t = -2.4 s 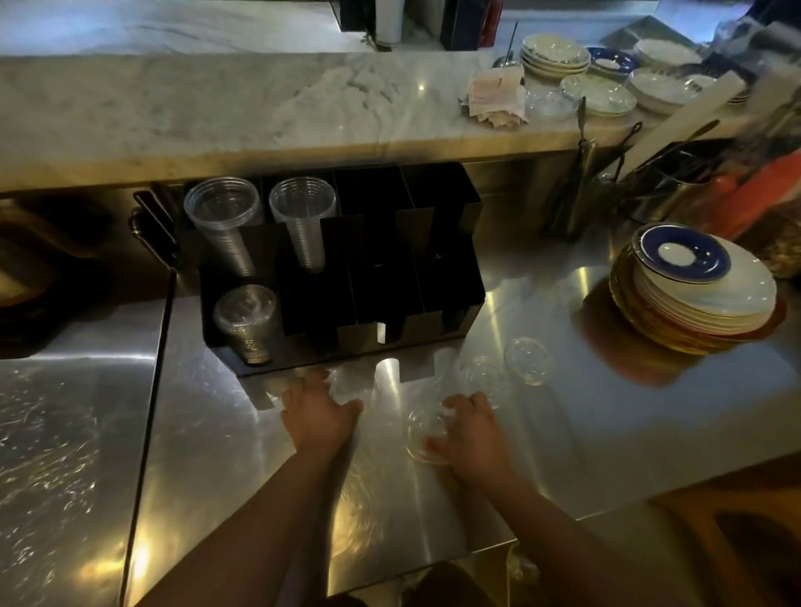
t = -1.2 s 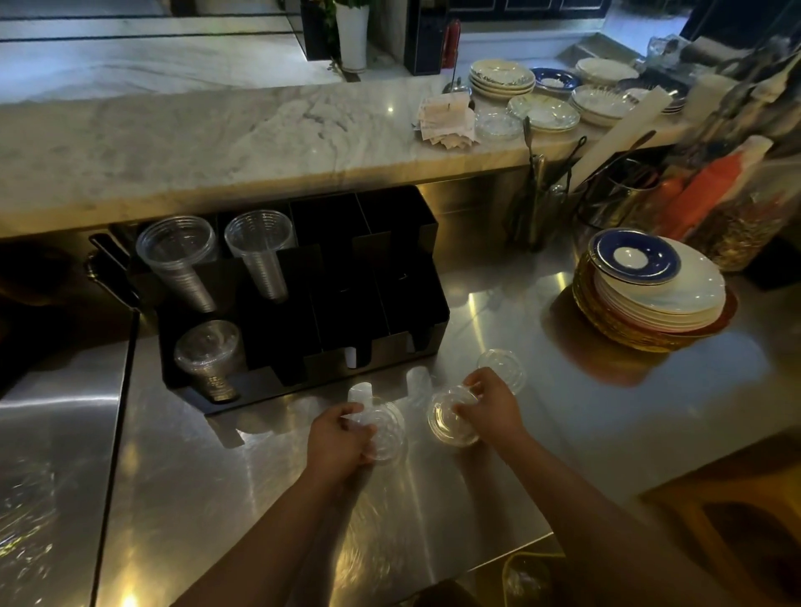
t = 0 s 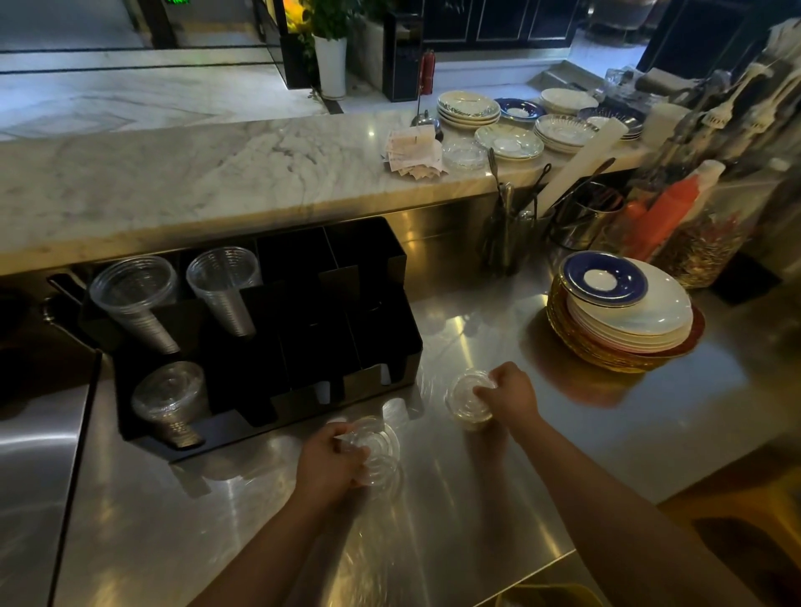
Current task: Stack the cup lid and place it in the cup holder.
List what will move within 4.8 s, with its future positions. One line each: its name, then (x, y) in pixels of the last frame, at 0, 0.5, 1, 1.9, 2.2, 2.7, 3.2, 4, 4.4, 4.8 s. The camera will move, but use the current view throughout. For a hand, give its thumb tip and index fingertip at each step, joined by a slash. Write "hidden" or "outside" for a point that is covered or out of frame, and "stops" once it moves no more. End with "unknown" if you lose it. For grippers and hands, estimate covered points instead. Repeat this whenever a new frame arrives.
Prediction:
clear plastic cup lid: (471, 397) (411, 413) (345, 437) (273, 468) (259, 474) (252, 428) (241, 376) (243, 387) (242, 387) (253, 401)
left hand: (363, 453)/(357, 429) (359, 444)/(357, 424) (316, 430)/(332, 427) (259, 448)/(255, 428) (255, 450)/(250, 434) (198, 504)/(207, 486) (195, 552)/(182, 522) stops
right hand: (477, 390)/(492, 380) (422, 417)/(425, 398) (358, 433)/(356, 409) (267, 520)/(258, 417) (258, 516)/(247, 417) (259, 472)/(246, 377) (252, 413)/(241, 341) (260, 421)/(254, 363) (252, 429)/(248, 359) (249, 426)/(241, 357)

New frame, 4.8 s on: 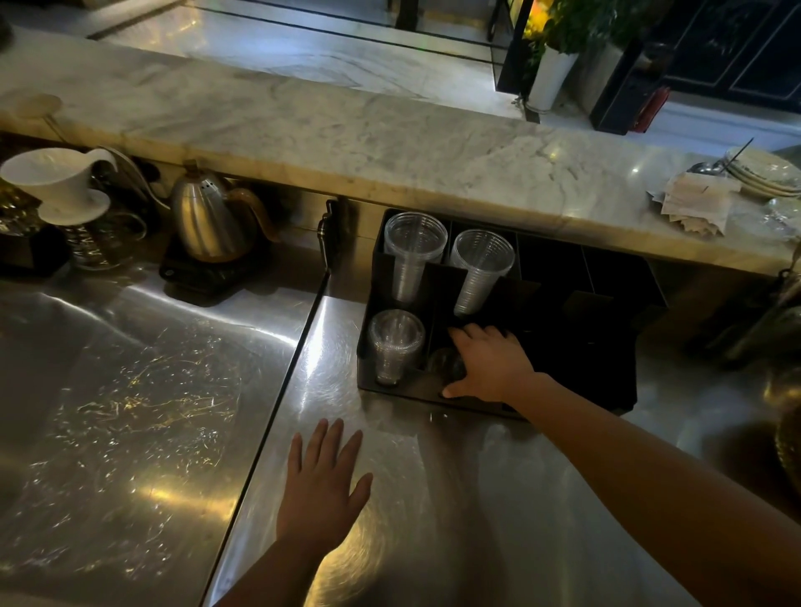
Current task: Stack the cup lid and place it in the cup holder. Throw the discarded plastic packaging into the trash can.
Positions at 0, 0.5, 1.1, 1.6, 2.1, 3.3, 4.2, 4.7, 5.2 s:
clear plastic packaging: (144, 429) (144, 429) (144, 429) (143, 444) (167, 421) outside outside outside outside
left hand: (367, 474)/(354, 439) (366, 474)/(357, 437) (101, 526)/(92, 505) (51, 432)/(36, 448) (61, 444)/(81, 426) (510, 584)/(545, 521) outside outside outside
right hand: (444, 394)/(452, 330) (468, 371)/(462, 359) (235, 446)/(250, 428) (203, 425)/(213, 425) (266, 405)/(248, 389) outside outside unknown

